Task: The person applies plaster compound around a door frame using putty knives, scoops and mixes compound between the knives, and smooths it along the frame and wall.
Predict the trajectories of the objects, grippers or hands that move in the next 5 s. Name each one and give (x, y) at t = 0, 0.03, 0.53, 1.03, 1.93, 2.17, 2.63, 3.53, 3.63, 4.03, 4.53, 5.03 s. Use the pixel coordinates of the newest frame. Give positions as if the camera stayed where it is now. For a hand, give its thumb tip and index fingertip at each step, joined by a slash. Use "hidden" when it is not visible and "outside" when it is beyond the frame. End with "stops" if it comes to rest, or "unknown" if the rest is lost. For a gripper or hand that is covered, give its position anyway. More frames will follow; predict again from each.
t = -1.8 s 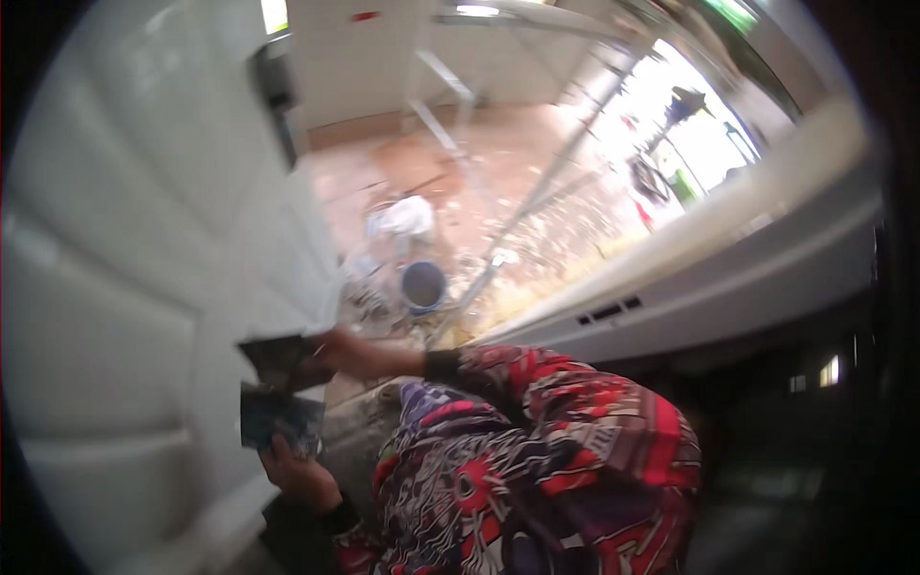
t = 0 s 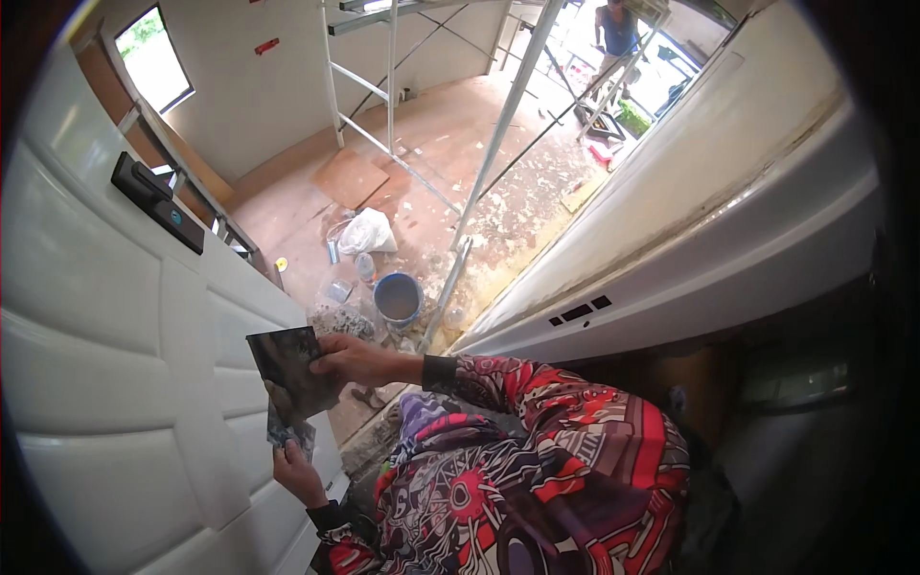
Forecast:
dark metal putty blade: (293, 371) (294, 372) (302, 358) (290, 383) (290, 418) (266, 453) (257, 463) (252, 469) (251, 470) (252, 498) (256, 499) (257, 512)
bluish metal putty blade: (289, 428) (286, 428) (271, 442) (285, 437) outside outside outside outside outside outside outside outside
left hand: (292, 443)/(286, 436) (291, 444)/(285, 438) (279, 464)/(269, 454) (299, 474)/(281, 450) outside outside outside outside outside outside outside outside
right hand: (314, 369)/(298, 367) (315, 369)/(299, 367) (326, 347)/(312, 348) (312, 378)/(298, 377) (305, 405)/(289, 409) (275, 441)/(261, 440) (254, 449)/(248, 454) (247, 460)/(238, 452) (247, 460)/(238, 454) (251, 485)/(240, 486) (255, 490)/(242, 486) (253, 501)/(243, 502)

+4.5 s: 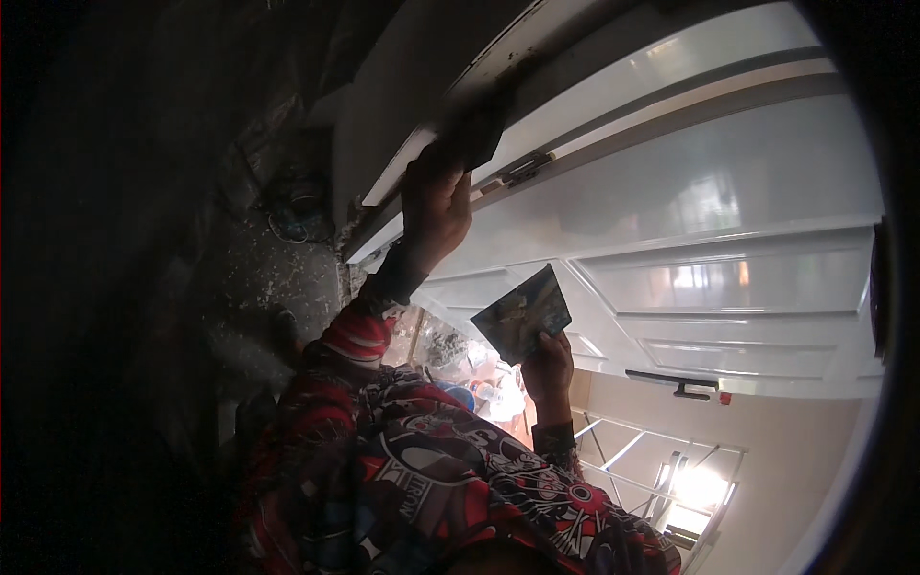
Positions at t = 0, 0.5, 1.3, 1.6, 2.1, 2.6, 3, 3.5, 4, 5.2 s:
dark metal putty blade: (523, 313) (520, 309) (508, 296) (496, 263) (500, 255) (497, 255) (500, 271) (496, 279) (506, 279) (497, 282)
bluish metal putty blade: (477, 134) (459, 132) (418, 180) (435, 228) (439, 273) (452, 291) (432, 257) (452, 140) (477, 131) (474, 101)
left hand: (469, 162)/(479, 142) (454, 164)/(460, 142) (408, 206)/(416, 182) (392, 261)/(417, 235) (407, 283)/(442, 265) (428, 307)/(446, 286) (417, 256)/(425, 261) (438, 172)/(449, 149) (465, 159)/(473, 143) (454, 137)/(457, 129)
right hand: (545, 336)/(535, 310) (543, 330)/(534, 307) (533, 322)/(522, 300) (514, 296)/(509, 270) (514, 280)/(505, 260) (512, 276)/(502, 259) (506, 294)/(502, 280) (499, 308)/(505, 290) (526, 302)/(516, 286) (514, 305)/(506, 286)

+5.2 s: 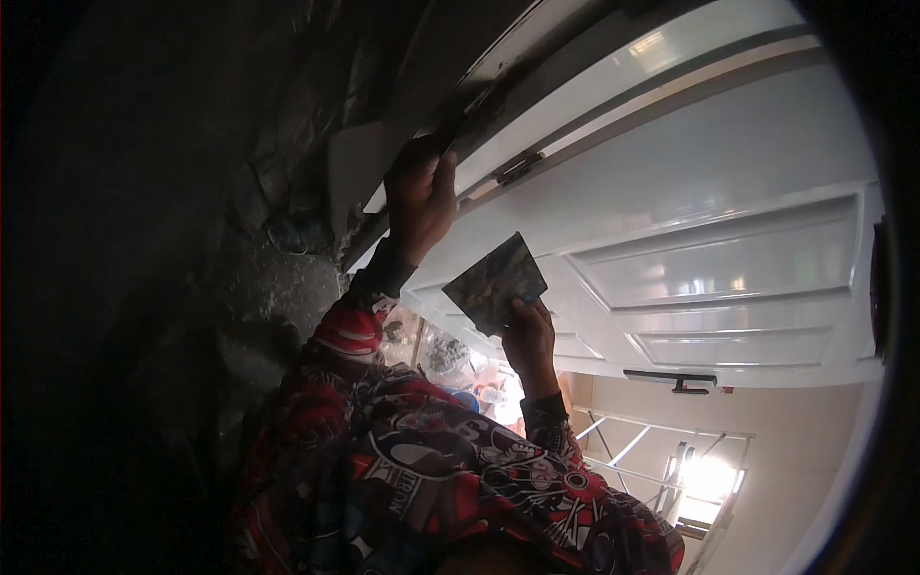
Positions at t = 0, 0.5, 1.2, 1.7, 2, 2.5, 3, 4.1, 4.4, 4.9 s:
bluish metal putty blade: (466, 118) (484, 125) (476, 83) (481, 97) (478, 152) (453, 115) (454, 137) (458, 151) (451, 160) (466, 134)
left hand: (449, 152)/(451, 145) (475, 162)/(479, 144) (460, 107)/(445, 126) (464, 117)/(460, 120) (448, 156)/(452, 148) (438, 135)/(438, 126) (436, 156)/(435, 152) (451, 172)/(457, 151) (448, 190)/(448, 182) (466, 159)/(468, 144)

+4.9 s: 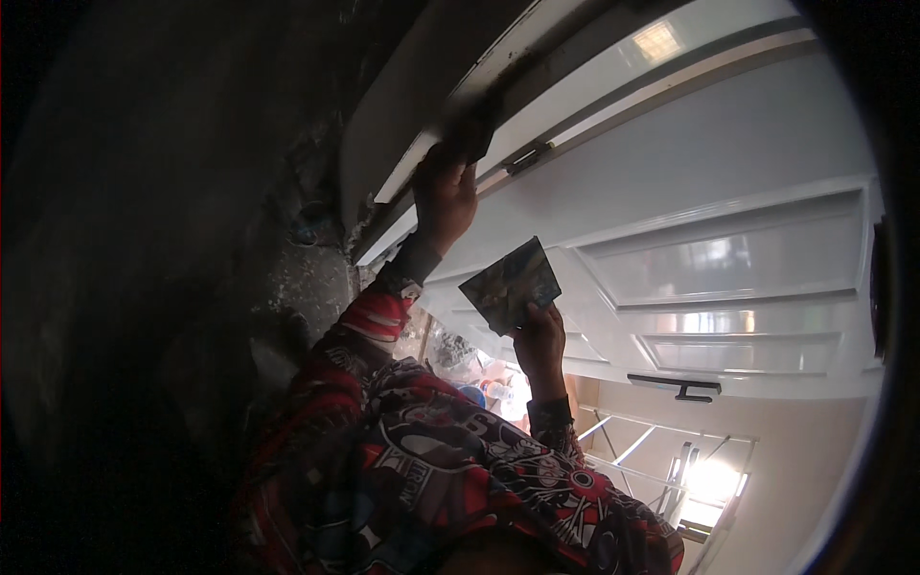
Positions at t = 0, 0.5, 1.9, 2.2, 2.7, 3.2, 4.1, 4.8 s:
dark metal putty blade: (510, 286) (510, 283) (515, 294) (517, 292) (511, 298) (521, 299) (466, 290) (468, 276)
bluish metal putty blade: (471, 131) (479, 133) (467, 171) (546, 123) (453, 199) (418, 226) (418, 251) (385, 279)
left hand: (472, 156)/(474, 141) (476, 158)/(476, 143) (437, 161)/(474, 141) (496, 109)/(543, 91) (426, 192)/(457, 169) (386, 229)/(419, 210) (415, 274)/(397, 294) (374, 290)/(370, 292)
right hand: (525, 307)/(517, 296) (526, 306)/(520, 288) (523, 320)/(523, 308) (528, 318)/(528, 300) (514, 325)/(515, 314) (527, 327)/(529, 314) (485, 308)/(474, 293) (487, 295)/(481, 278)

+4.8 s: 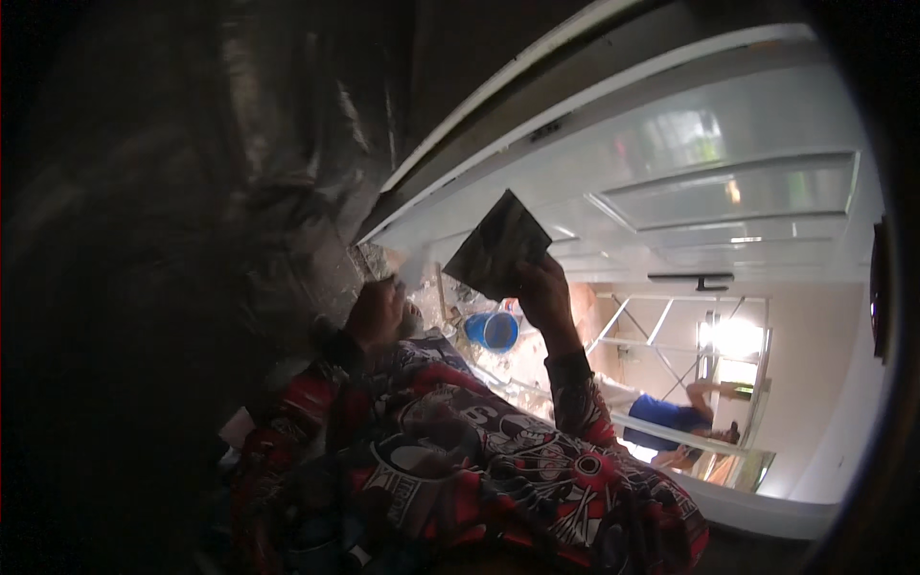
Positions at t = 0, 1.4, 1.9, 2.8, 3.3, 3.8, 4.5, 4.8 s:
dark metal putty blade: (499, 247) (542, 249) (560, 252) (551, 243) (534, 259) (542, 284) (550, 273) (549, 273)
bluish metal putty blade: (411, 272) (490, 268) (489, 253) (478, 260) (460, 272) (496, 129) (564, 46) (558, 54)
left hand: (406, 288)/(401, 290) (482, 281)/(497, 263) (477, 269)/(475, 248) (468, 271)/(464, 255) (446, 293)/(464, 267) (491, 182)/(483, 147) (532, 109)/(588, 63) (532, 99)/(577, 55)
right hand: (524, 262)/(511, 245) (551, 270)/(545, 259) (567, 268)/(553, 262) (566, 264)/(554, 248) (539, 273)/(533, 261) (558, 295)/(547, 288) (567, 284)/(556, 271) (568, 287)/(556, 275)

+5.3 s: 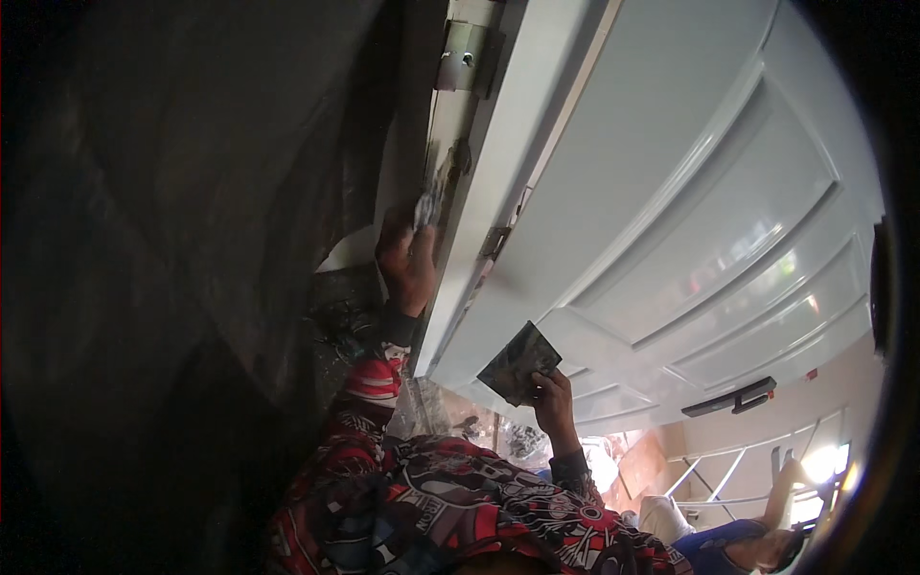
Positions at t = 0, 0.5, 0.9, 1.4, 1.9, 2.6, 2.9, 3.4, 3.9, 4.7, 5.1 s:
dark metal putty blade: (520, 364) (533, 376) (530, 382) (529, 388) (524, 375) (491, 341) (502, 333) (516, 328) (520, 331) (495, 357) (510, 367)
bluish metal putty blade: (428, 201) (441, 162) (441, 172) (460, 221) (456, 256) (409, 280) (438, 289) (464, 299) (460, 336) (459, 326) (442, 293)
left hand: (427, 223)/(422, 205) (411, 179)/(414, 169) (417, 186)/(422, 160) (440, 230)/(455, 200) (436, 258)/(456, 232) (407, 299)/(413, 294) (430, 314)/(435, 306) (457, 314)/(466, 301) (450, 345)/(460, 336) (450, 339)/(454, 340) (432, 321)/(435, 308)
right hand: (537, 376)/(529, 366) (547, 388)/(540, 380) (544, 395)/(538, 385) (543, 400)/(539, 389) (541, 386)/(534, 378) (510, 356)/(499, 346) (523, 351)/(512, 337) (535, 350)/(525, 332) (537, 351)/(529, 337) (500, 376)/(494, 364) (523, 382)/(517, 373)

